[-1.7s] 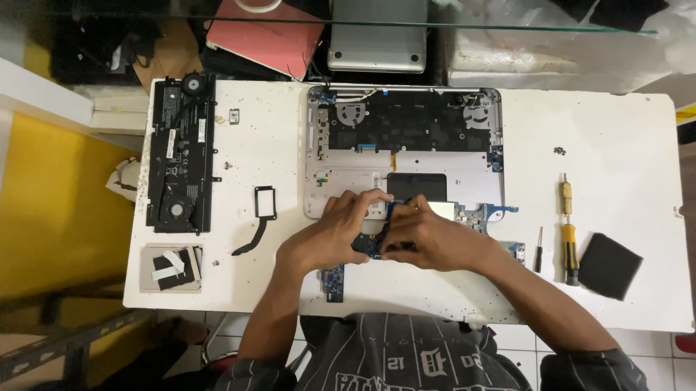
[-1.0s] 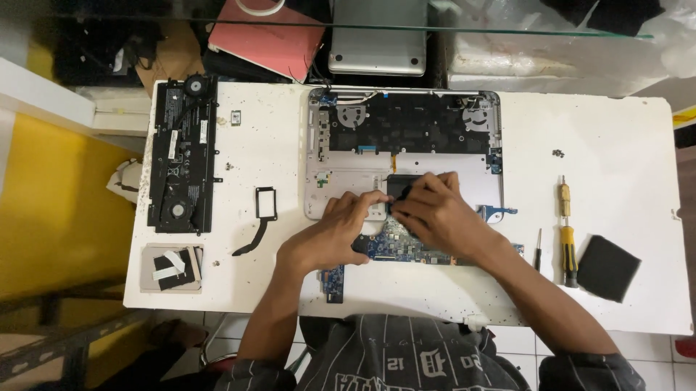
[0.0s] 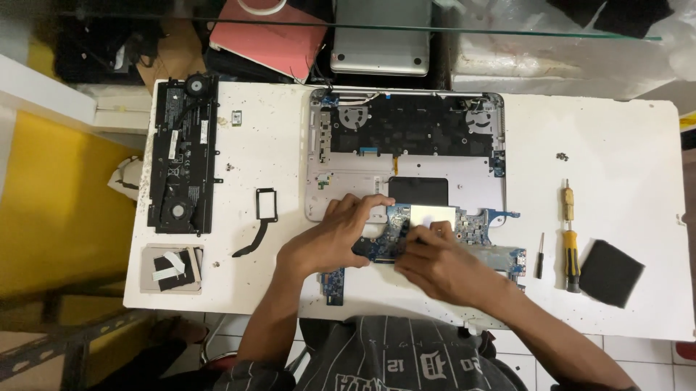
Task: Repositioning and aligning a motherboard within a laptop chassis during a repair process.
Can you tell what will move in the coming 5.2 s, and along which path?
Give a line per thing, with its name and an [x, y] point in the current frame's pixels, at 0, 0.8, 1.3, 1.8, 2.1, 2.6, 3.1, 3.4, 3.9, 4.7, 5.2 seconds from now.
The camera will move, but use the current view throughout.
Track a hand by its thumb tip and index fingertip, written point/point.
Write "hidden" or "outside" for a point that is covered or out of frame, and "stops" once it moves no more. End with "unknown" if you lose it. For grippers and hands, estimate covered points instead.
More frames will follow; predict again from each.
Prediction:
small black brush: [400, 248] [405, 252] [405, 237] [404, 248] [406, 250] [409, 252] [411, 248] [413, 248] [413, 249] [410, 234] [404, 206]
right hand: [398, 272]/[404, 272] [393, 281]/[398, 282] [405, 253]/[406, 251] [400, 273]/[405, 277] [400, 276]/[406, 278] [408, 276]/[412, 277] [408, 274]/[408, 274] [412, 271]/[412, 271] [413, 272]/[412, 271] [412, 251]/[410, 249] [410, 217]/[411, 215]

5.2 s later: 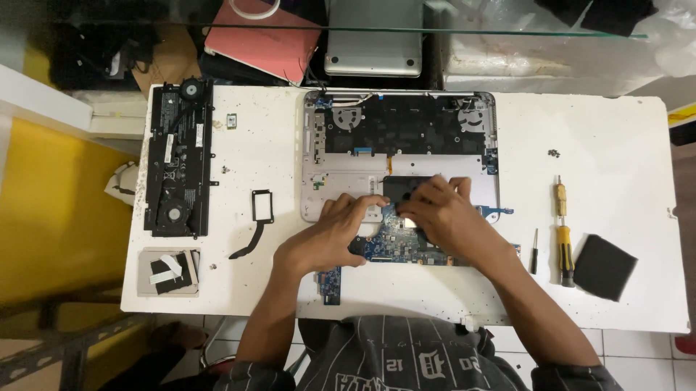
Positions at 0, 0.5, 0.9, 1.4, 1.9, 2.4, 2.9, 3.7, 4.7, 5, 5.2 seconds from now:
small black brush: [399, 204] [392, 204] [389, 205] [377, 241] [377, 240] [376, 243] [376, 243] [387, 231] [374, 242] stops
right hand: [405, 215]/[406, 213] [392, 220]/[396, 219] [388, 215]/[394, 216] [380, 255]/[385, 257] [379, 252]/[384, 248] [376, 262]/[380, 256] [372, 272]/[378, 267] [387, 250]/[393, 245] [375, 252]/[381, 248] [370, 261]/[377, 258] [366, 269]/[374, 268]

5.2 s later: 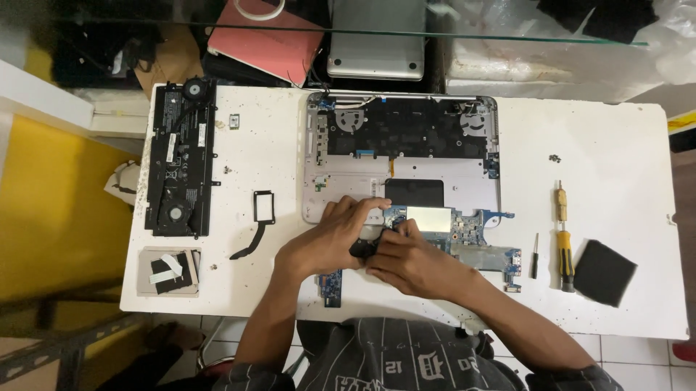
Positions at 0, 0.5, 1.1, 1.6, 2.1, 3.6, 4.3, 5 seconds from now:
small black brush: [372, 248] [373, 248] [375, 244] [373, 247] [381, 227] [373, 245] [366, 244] [367, 245]
left hand: [361, 267]/[387, 209] [364, 267]/[390, 209] [363, 266]/[389, 207] [366, 266]/[390, 207] [363, 267]/[390, 207] [359, 275]/[388, 213] [349, 264]/[377, 212] [345, 269]/[376, 217]
right hand: [368, 271]/[375, 271] [371, 271]/[377, 270] [372, 264]/[379, 262] [370, 266]/[375, 265] [379, 236]/[384, 236] [371, 251]/[379, 251] [363, 260]/[370, 260] [365, 252]/[372, 253]

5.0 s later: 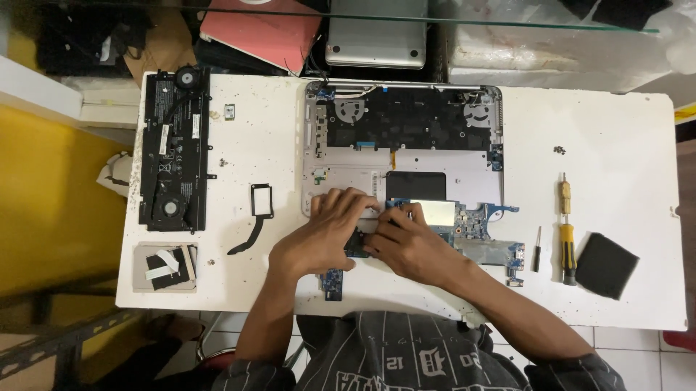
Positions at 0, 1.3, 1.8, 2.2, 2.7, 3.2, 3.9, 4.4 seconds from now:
blue laptop motherboard: [421, 237] [419, 241] [419, 240] [418, 242] [424, 244] [449, 197] [481, 175] [468, 202]
small black brush: [368, 239] [351, 238] [428, 173] [430, 182] [478, 172] [536, 158] hidden hidden
left hand: [346, 264]/[376, 210] [342, 263]/[363, 207] [345, 266]/[372, 208] [349, 265]/[372, 212] [364, 242]/[381, 205] [347, 222]/[313, 210] [491, 255]/[446, 169] [459, 268]/[457, 168]
right hand: [366, 247]/[373, 247] [351, 252]/[354, 246] [428, 174]/[425, 166] [434, 181]/[429, 181] [467, 172]/[460, 185] [526, 151]/[506, 168] [534, 195]/[508, 201] [476, 224]/[471, 204]

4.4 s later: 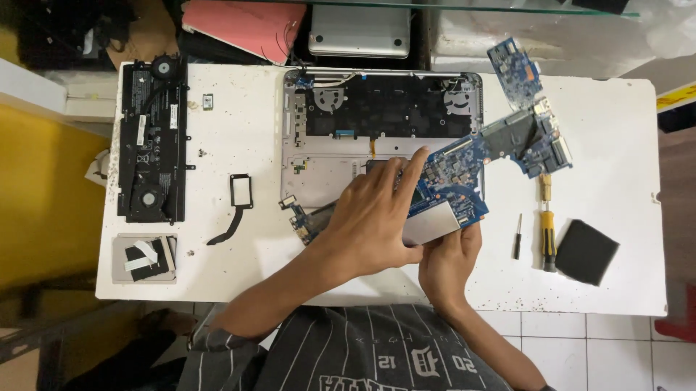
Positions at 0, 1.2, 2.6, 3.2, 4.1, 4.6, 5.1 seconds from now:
blue laptop motherboard: [440, 185] [374, 210] [335, 218] stops
small black brush: hidden [492, 204] [426, 234] [429, 220] [421, 199] [425, 175] [423, 197]
left hand: [431, 252]/[425, 149] [329, 245]/[379, 191] [382, 231]/[397, 202] [386, 222]/[396, 202] stops
right hand: [450, 208]/[446, 188] [507, 201]/[490, 192] [421, 244]/[420, 238] [428, 229]/[422, 221] [422, 208]/[419, 203] [429, 183]/[432, 176] [420, 204]/[423, 203]

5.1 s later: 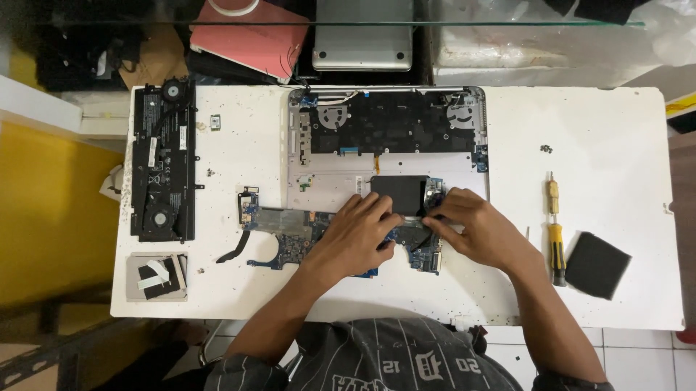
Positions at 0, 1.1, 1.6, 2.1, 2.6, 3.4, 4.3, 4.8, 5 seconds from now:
small black brush: [427, 215] [432, 191] [449, 180] [426, 199] [430, 196] [439, 191] [452, 195] [442, 197] [428, 207]
right hand: [424, 222]/[428, 221] [429, 185]/[427, 181] [444, 172]/[447, 170] [419, 198]/[425, 200] [427, 193]/[434, 194] [445, 194]/[437, 191] [452, 193]/[452, 193] [439, 197]/[441, 199] [421, 210]/[425, 209]

